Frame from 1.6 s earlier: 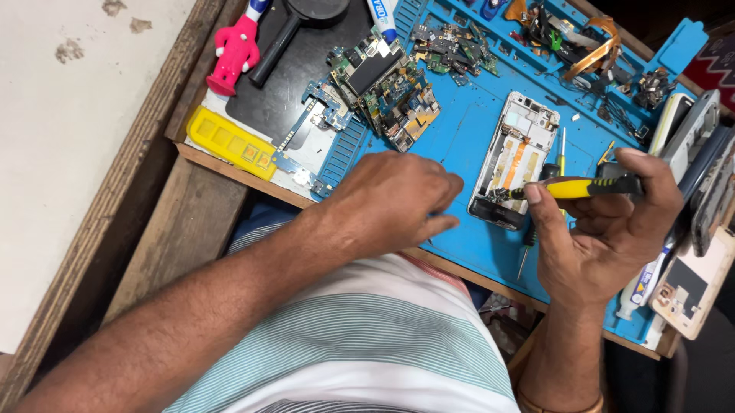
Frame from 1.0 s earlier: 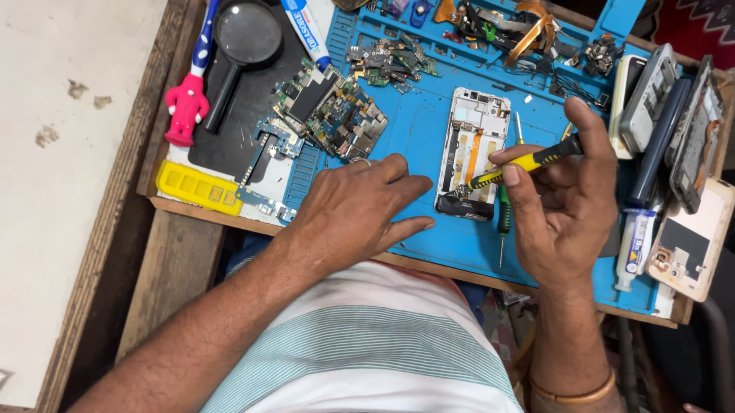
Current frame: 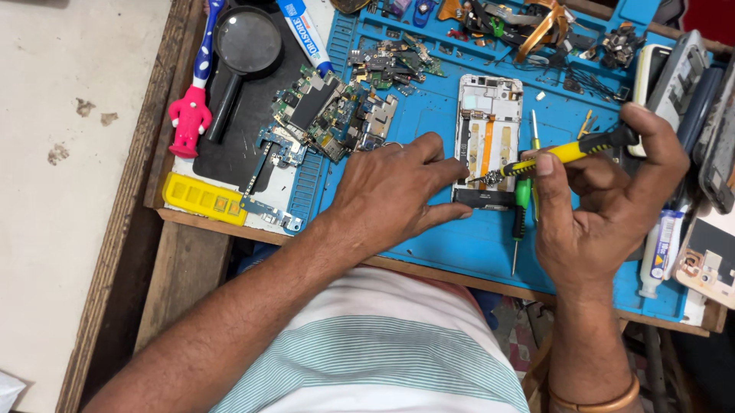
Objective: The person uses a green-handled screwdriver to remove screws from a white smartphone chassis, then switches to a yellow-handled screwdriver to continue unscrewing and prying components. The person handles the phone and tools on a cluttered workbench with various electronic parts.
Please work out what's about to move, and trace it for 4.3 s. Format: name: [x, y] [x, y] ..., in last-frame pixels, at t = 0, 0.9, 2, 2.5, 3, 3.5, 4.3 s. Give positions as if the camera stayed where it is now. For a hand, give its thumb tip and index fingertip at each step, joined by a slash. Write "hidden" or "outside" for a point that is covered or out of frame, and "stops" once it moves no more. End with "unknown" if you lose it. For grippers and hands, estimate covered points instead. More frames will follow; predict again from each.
white smartphone chassis: [488, 142] [485, 137] [482, 138] [480, 143] [482, 147] [474, 162] [480, 164]
yellow and black screwdriver: [557, 155] [532, 163] [566, 158] [562, 208] hidden hidden hidden
left hand: [463, 219]/[456, 178] [453, 214]/[456, 170] [449, 208]/[444, 188] [458, 223]/[449, 197] [459, 230]/[468, 153] [446, 235]/[467, 172] [459, 228]/[471, 180]
right hand: [550, 163]/[623, 128] [515, 171]/[584, 141] [542, 166]/[605, 134] [507, 192]/[516, 161] [476, 222]/[484, 191] [461, 240]/[466, 202] [473, 239]/[478, 210]

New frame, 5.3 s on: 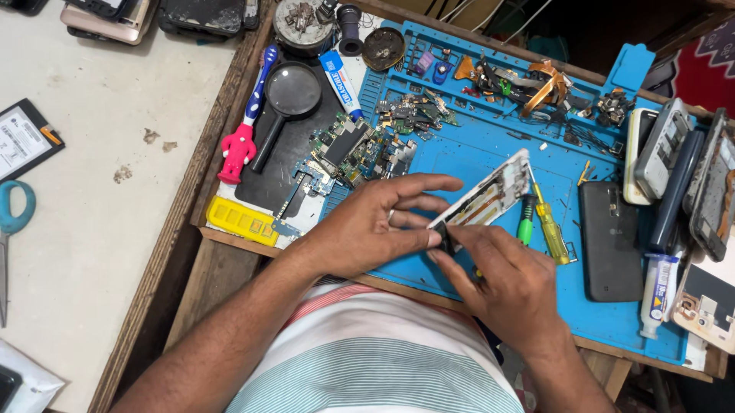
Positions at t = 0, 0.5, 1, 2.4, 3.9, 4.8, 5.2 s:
yellow and black screwdriver: hidden [494, 271] hidden [556, 236] [505, 201] [495, 204] [498, 201]
left hand: [437, 241]/[458, 181] [440, 245]/[457, 196] [443, 246]/[457, 208] [441, 265]/[439, 171] [461, 283]/[448, 167] [468, 286]/[455, 168] [472, 284]/[456, 165]
right hand: [438, 258]/[453, 227] [451, 250]/[461, 220] [454, 248]/[457, 231] [574, 232]/[615, 219] [489, 213]/[553, 175] [472, 214]/[523, 177] [487, 205]/[529, 171]

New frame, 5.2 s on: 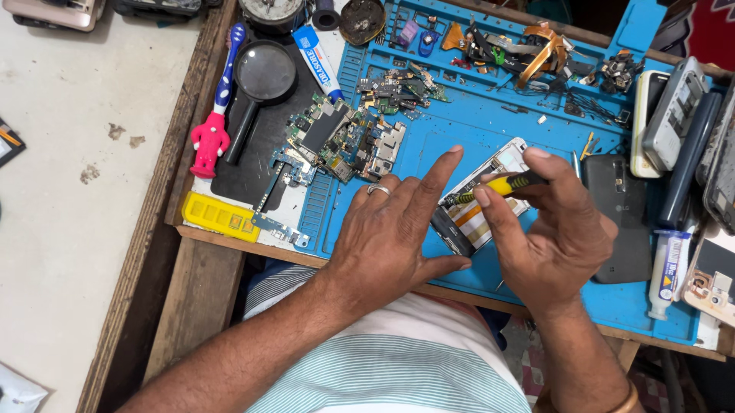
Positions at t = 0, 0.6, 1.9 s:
yellow and black screwdriver: [497, 187] [492, 187] [473, 207]
left hand: [471, 274]/[450, 149] [473, 274]/[450, 148] [514, 229]/[506, 176]
right hand: [485, 191]/[531, 154] [482, 197]/[528, 146] [504, 261]/[484, 187]

